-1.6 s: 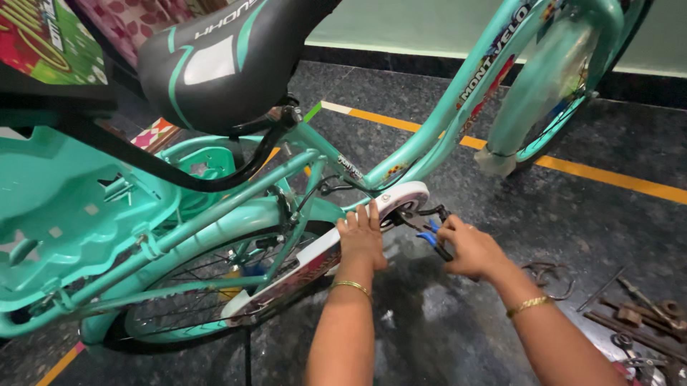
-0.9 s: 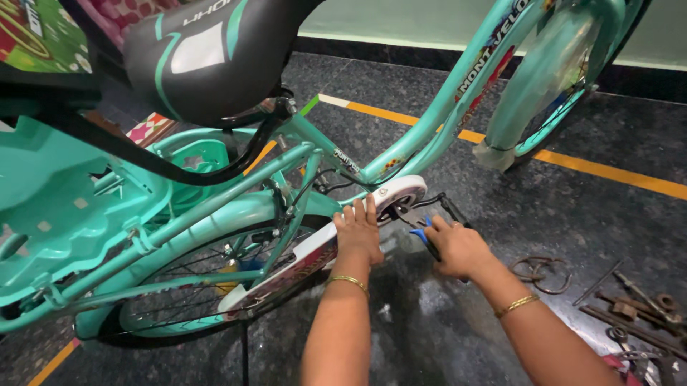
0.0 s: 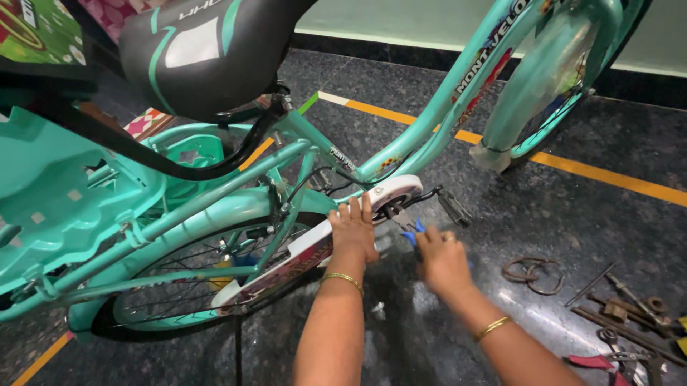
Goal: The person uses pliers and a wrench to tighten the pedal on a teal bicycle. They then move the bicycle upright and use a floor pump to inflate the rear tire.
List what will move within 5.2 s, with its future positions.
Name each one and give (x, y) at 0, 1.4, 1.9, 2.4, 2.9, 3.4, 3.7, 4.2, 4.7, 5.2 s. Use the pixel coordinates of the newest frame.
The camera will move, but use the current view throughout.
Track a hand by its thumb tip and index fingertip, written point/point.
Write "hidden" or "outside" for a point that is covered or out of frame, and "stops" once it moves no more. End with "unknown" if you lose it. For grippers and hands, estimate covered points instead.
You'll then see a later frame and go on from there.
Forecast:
blue-handled pliers: (410, 232) (406, 230) (388, 274) (443, 311) stops
black bicycle pedal with crank: (453, 207) (453, 207) (453, 207) (453, 207) (444, 200) (447, 198) (449, 195) (429, 210) (371, 259) (409, 262)
left hand: (372, 256)/(362, 192) (377, 255)/(364, 192) (380, 255)/(365, 192) (391, 244)/(366, 193) (391, 234)/(366, 193) (380, 216)/(380, 216) (386, 209)/(383, 209) (379, 222)/(383, 227) (329, 249)/(352, 248) (410, 264)/(410, 267)
right hand: (421, 263)/(418, 239) (419, 266)/(413, 239) (379, 282)/(390, 282) (449, 238)/(475, 212) (439, 208)/(453, 197) (437, 209)/(453, 198) (437, 209)/(454, 198) (416, 220)/(428, 218) (361, 272)/(370, 265) (406, 275)/(417, 268)

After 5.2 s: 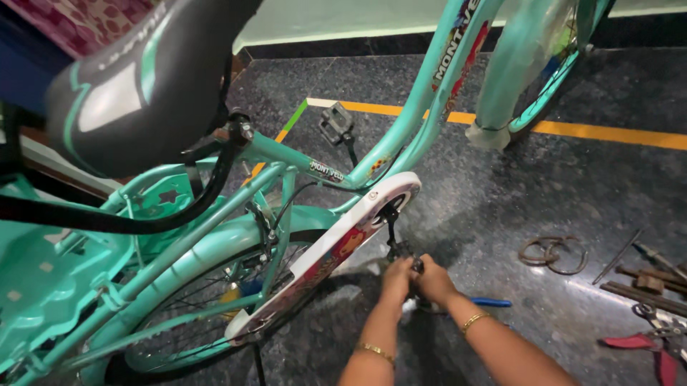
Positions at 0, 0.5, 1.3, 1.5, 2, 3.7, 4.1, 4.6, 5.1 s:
blue-handled pliers: (478, 303) (478, 303) (478, 303) (478, 303) (478, 303) (478, 303) (442, 312) (491, 282) (456, 255)
black bicycle pedal with crank: (406, 261) (452, 205) (432, 204) (366, 260) (435, 201) (411, 242) stops
left hand: (409, 260)/(411, 262) (405, 228)/(398, 224) (365, 219)/(353, 206) (349, 212)/(349, 209) (344, 210)/(345, 224) (353, 215)/(339, 216) (355, 219)/(340, 216) (354, 217)/(343, 211) (369, 227)/(344, 210)
right hand: (407, 271)/(418, 262) (465, 205)/(466, 209) (448, 202)/(453, 214) (383, 258)/(384, 269) (450, 199)/(458, 202) (469, 228)/(465, 233) (449, 305)/(441, 278) (483, 285)/(493, 288) (451, 274)/(437, 262)

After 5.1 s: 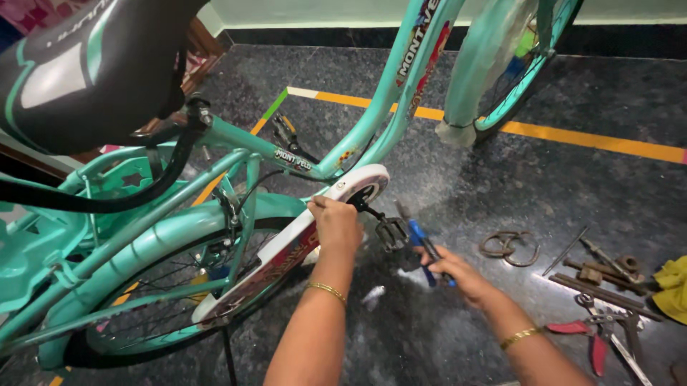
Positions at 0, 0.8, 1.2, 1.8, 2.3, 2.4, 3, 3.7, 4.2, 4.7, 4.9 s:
blue-handled pliers: (421, 242) (399, 235) (393, 231) (368, 223) (377, 225) (374, 223) (383, 224) (372, 230) (461, 279) stops
black bicycle pedal with crank: (393, 233) (393, 233) (393, 233) (393, 233) (393, 233) (393, 233) (393, 233) (393, 233) (393, 233) (403, 242) (419, 221)
left hand: (356, 224)/(332, 207) (355, 214)/(334, 211) (353, 214)/(327, 201) (348, 215)/(327, 201) (348, 214)/(326, 200) (350, 214)/(327, 200) (347, 212)/(325, 200) (341, 216)/(325, 199) (338, 212)/(328, 202) (351, 224)/(340, 214) (352, 223)/(340, 213)
right hand: (434, 270)/(422, 258) (418, 277)/(408, 258) (407, 269)/(402, 249) (381, 239)/(392, 249) (404, 259)/(393, 237) (387, 247)/(386, 244) (414, 260)/(402, 226) (416, 270)/(413, 264) (467, 299)/(477, 285) (415, 241)/(415, 247) (436, 221)/(435, 226)

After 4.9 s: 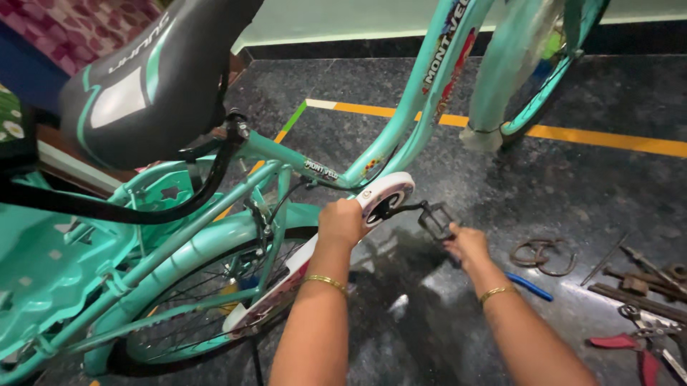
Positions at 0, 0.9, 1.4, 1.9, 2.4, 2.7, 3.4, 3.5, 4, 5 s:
black bicycle pedal with crank: (437, 222) (374, 263) (433, 203) (353, 260) (436, 206) (377, 224) (379, 231) (356, 260) (377, 227) (433, 190)
left hand: (368, 225)/(355, 214) (360, 210)/(360, 208) (366, 215)/(366, 209) (342, 221)/(342, 210) (343, 217)/(343, 209) (348, 220)/(346, 207) (348, 215)/(348, 204) stops
right hand: (450, 223)/(450, 228) (384, 265)/(393, 261) (448, 201)/(459, 199) (356, 274)/(369, 263) (443, 204)/(445, 209) (385, 235)/(394, 230) (397, 230)/(408, 229) (370, 263)/(382, 257) (391, 239)/(402, 238) (436, 204)/(448, 198)

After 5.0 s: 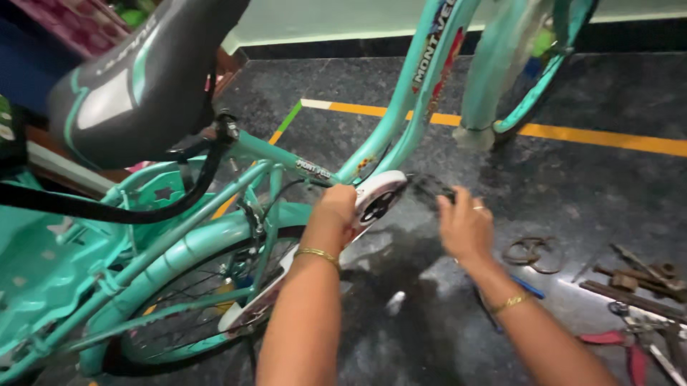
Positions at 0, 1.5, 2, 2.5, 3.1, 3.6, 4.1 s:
blue-handled pliers: (515, 286) (515, 286) (499, 315) (255, 285) (273, 214) (258, 228) (306, 153)
black bicycle pedal with crank: (432, 193) (356, 266) stops
left hand: (348, 215)/(349, 207) (350, 223)/(338, 215) (382, 268)/(340, 208) (371, 242)/(342, 209) (376, 219)/(354, 199) (372, 221)/(361, 193) (380, 251)/(346, 206)
right hand: (435, 207)/(447, 201) (484, 319)/(493, 292) (522, 283)/(524, 294) (438, 242)/(432, 236) (347, 194)/(363, 184) (344, 211)/(356, 211) (332, 155)/(345, 150)

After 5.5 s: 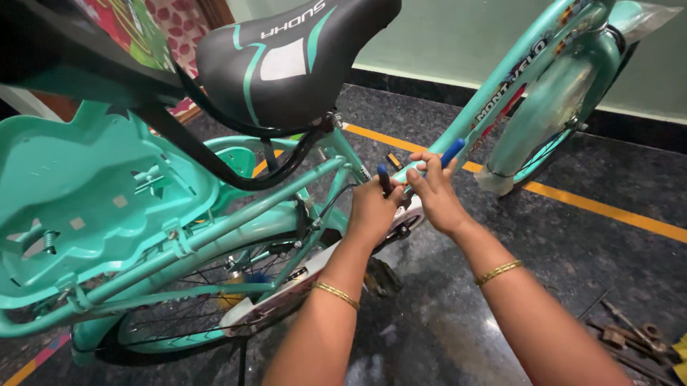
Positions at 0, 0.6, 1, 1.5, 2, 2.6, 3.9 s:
blue-handled pliers: (413, 177) (407, 176) (404, 176) (428, 170) (402, 181) (406, 175) (500, 281)
left hand: (402, 188)/(399, 187) (398, 194)/(398, 191) (402, 199)/(395, 201) (398, 215)/(394, 206) (389, 223)/(388, 218) (389, 224)/(387, 216) (481, 272)/(489, 283)
right hand: (410, 173)/(416, 156) (375, 196)/(443, 127) (380, 187)/(416, 136) (414, 174)/(432, 135) (394, 192)/(397, 148) (395, 188)/(402, 132) (490, 275)/(510, 264)

